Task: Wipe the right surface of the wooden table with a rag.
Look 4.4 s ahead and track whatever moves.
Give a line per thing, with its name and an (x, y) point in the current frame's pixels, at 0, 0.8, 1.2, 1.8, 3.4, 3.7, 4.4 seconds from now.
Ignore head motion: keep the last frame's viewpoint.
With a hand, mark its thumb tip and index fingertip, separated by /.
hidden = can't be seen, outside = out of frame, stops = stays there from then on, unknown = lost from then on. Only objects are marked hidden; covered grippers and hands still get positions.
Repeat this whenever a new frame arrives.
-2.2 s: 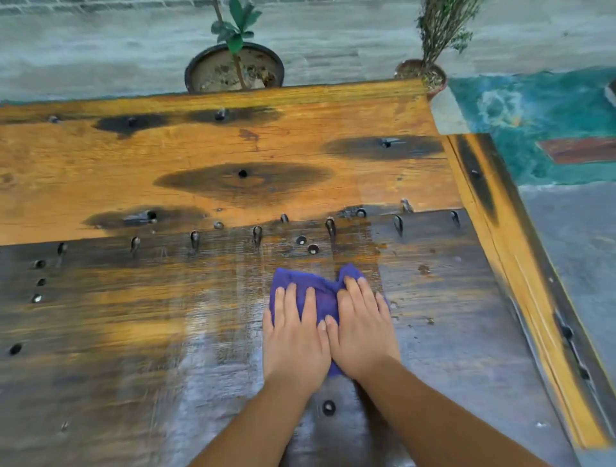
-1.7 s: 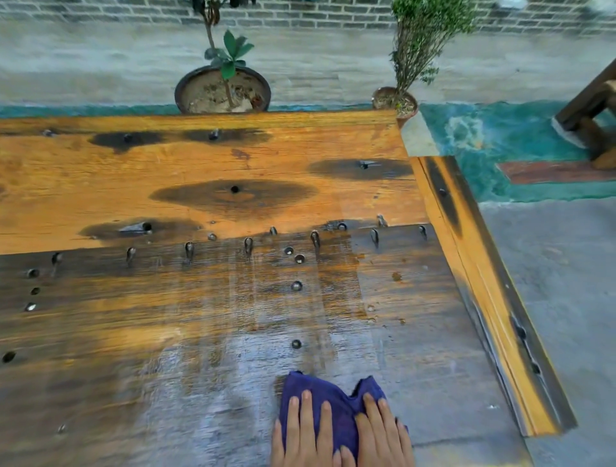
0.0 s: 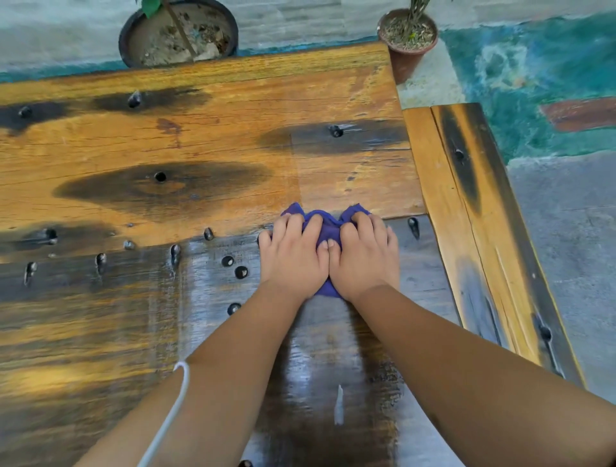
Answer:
purple rag: (326, 246) (365, 466) (364, 396) (330, 176) hidden (445, 464) (380, 266)
left hand: (322, 244)/(313, 226) outside (365, 414)/(344, 371) (327, 178)/(310, 154) unknown

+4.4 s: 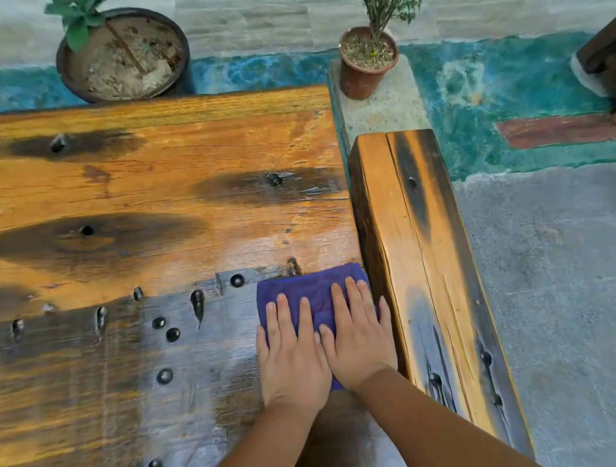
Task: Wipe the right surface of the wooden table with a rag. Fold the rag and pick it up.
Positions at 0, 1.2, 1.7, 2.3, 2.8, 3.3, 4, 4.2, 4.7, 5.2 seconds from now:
purple rag: (316, 323) (300, 109) (296, 194) outside outside outside outside outside outside outside
left hand: (314, 328)/(298, 303) (299, 106)/(287, 83) (293, 200)/(282, 173) outside outside outside outside outside outside outside
right hand: (324, 323)/(339, 288) (310, 102)/(319, 78) (302, 197)/(310, 167) outside outside outside/(325, 449) outside outside outside outside

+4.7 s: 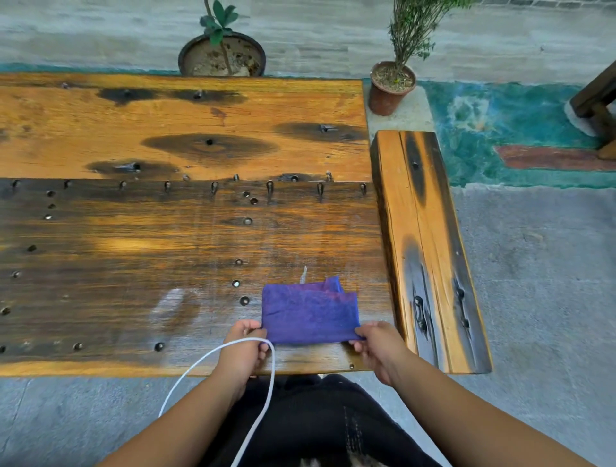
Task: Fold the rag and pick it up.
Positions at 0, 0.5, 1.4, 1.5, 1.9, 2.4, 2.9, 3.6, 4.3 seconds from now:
purple rag: (310, 314) (307, 298) (242, 310) (199, 322) outside outside outside outside outside
left hand: (261, 334)/(260, 330) (269, 301)/(256, 298) (208, 322)/(203, 317) (162, 341)/(156, 336) outside outside outside outside outside
right hand: (359, 331)/(356, 331) (343, 291)/(351, 286) (268, 306)/(265, 294) (228, 311)/(222, 300) outside outside outside outside outside

